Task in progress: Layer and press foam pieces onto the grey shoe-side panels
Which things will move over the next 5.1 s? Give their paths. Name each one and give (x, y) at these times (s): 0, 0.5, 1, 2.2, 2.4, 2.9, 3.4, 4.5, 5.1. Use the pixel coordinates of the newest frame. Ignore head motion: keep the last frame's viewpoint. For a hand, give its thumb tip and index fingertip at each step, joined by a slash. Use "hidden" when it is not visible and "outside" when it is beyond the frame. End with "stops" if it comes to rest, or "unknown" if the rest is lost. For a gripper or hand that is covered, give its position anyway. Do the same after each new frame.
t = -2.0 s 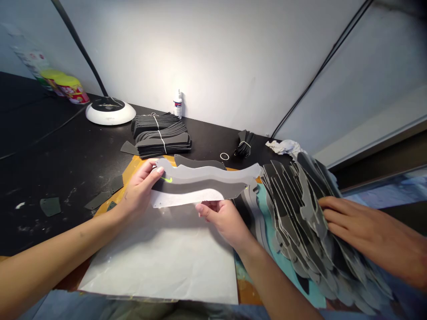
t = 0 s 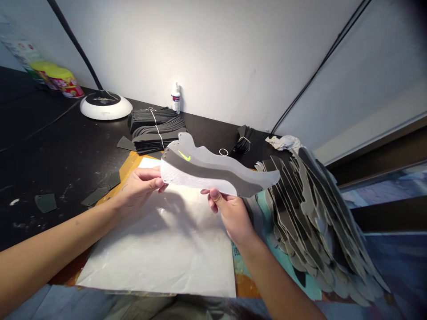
grey shoe-side panel with neon swoosh: (211, 171) (212, 172) (211, 173) (200, 217) stops
left hand: (166, 182)/(162, 192) (170, 179)/(161, 191) (169, 179)/(160, 191) (142, 218)/(135, 213) (137, 202)/(132, 199) (174, 159)/(176, 143) (184, 160)/(186, 161) (188, 159)/(185, 159) (205, 180)/(191, 180)
right hand: (210, 186)/(208, 207) (211, 186)/(201, 199) (213, 186)/(200, 198) outside (206, 259)/(191, 259) (220, 178)/(211, 171) (216, 175)/(211, 169) (209, 189)/(209, 181) (206, 179)/(201, 188)

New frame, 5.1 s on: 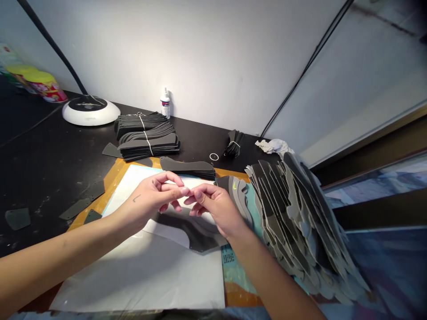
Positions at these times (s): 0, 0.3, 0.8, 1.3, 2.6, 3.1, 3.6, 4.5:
grey shoe-side panel with neon swoosh: (190, 229) (190, 229) (190, 229) (190, 229) (181, 227) (184, 214) (173, 222) (170, 201)
black wavy foam strip: (187, 165) (187, 165) (187, 165) (187, 165) (176, 157) (166, 185) (179, 208) (168, 214)
left hand: (191, 189)/(178, 188) (191, 190)/(178, 188) (192, 192)/(180, 189) (182, 186)/(187, 180) (159, 164)/(159, 148) (132, 190)/(141, 171) (157, 212)/(162, 197) (153, 208)/(157, 204)
right hand: (191, 189)/(188, 197) (190, 188)/(187, 195) (194, 194)/(184, 195) (214, 171)/(206, 172) (223, 220)/(223, 226) (220, 197)/(221, 198) (181, 188)/(179, 190) (174, 208)/(177, 210)

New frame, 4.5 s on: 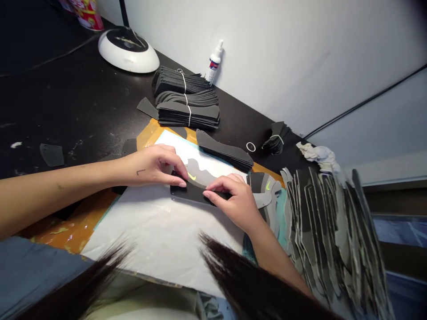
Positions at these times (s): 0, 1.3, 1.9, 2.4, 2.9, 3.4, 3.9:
left hand: (188, 185)/(188, 180) (187, 186)/(189, 185) (185, 186)/(188, 185) (186, 186)/(187, 184) (182, 162)/(182, 163) (183, 172)/(182, 172) (185, 174)/(181, 173)

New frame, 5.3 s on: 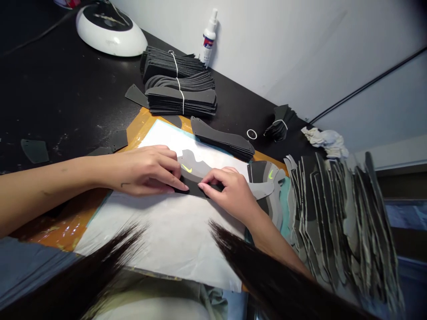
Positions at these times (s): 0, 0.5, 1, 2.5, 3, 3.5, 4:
black wavy foam strip: (195, 188) (197, 190) (195, 190) (202, 190) (206, 191) stops
left hand: (173, 188)/(192, 194) (177, 195)/(195, 188) (174, 195)/(189, 192) (168, 232)/(203, 184) (169, 234)/(205, 193) unknown
right hand: (200, 184)/(203, 188) (200, 183)/(204, 187) (199, 186)/(203, 189) (206, 185)/(214, 188) (207, 184)/(213, 186) (214, 188)/(215, 186) (217, 188)/(220, 187)

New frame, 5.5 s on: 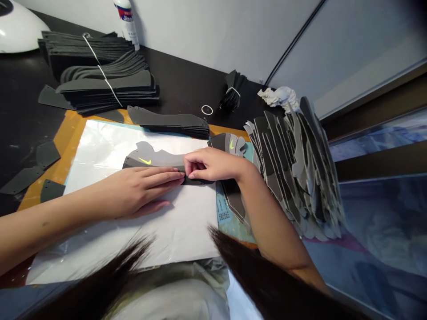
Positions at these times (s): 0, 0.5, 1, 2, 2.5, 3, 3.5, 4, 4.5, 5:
grey shoe-side panel with neon swoosh: (174, 163) (175, 161) (176, 161) (177, 161) (178, 161) (177, 161) (179, 161) (171, 163) (179, 159) (185, 162)
black wavy foam strip: (183, 180) (184, 180) (187, 179) (188, 179) (190, 179) (190, 179) (187, 174) (164, 178) (173, 172) (180, 173)
left hand: (167, 196)/(182, 181) (166, 196)/(182, 182) (167, 197)/(186, 185) (165, 197)/(186, 186) (167, 199)/(191, 186) (166, 198)/(190, 185) (165, 193)/(186, 185) (103, 125)/(127, 137) (143, 142)/(147, 131) (149, 171)/(175, 166)
right hand: (191, 175)/(192, 176) (191, 175)/(192, 177) (192, 175)/(191, 176) (194, 174)/(189, 176) (196, 180)/(190, 177) (199, 182)/(189, 180) (189, 180)/(184, 169) (172, 184)/(168, 156) (184, 152)/(178, 147) (209, 171)/(205, 170)

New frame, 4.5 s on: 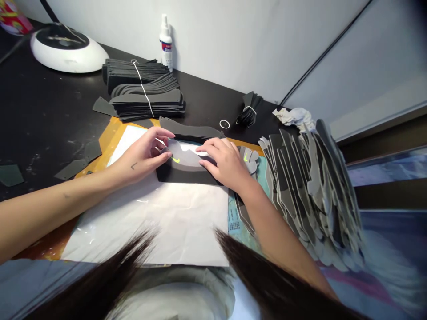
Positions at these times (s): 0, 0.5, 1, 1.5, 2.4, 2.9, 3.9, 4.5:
grey shoe-side panel with neon swoosh: (197, 165) (202, 168) (199, 174) stops
black wavy foam strip: (190, 177) (196, 178) (193, 186) stops
left hand: (169, 147)/(173, 138) (170, 173)/(192, 172) (167, 185)/(196, 180) (171, 189)/(196, 178) (170, 191)/(198, 180) (171, 192)/(199, 179) (176, 221)/(197, 185) (168, 226)/(189, 188)
right hand: (202, 160)/(196, 155) (224, 179)/(219, 178) (219, 184)/(216, 186) (210, 182)/(212, 173) (214, 178)/(219, 180) (215, 184)/(217, 185) (213, 182)/(214, 183) (213, 181)/(215, 182)

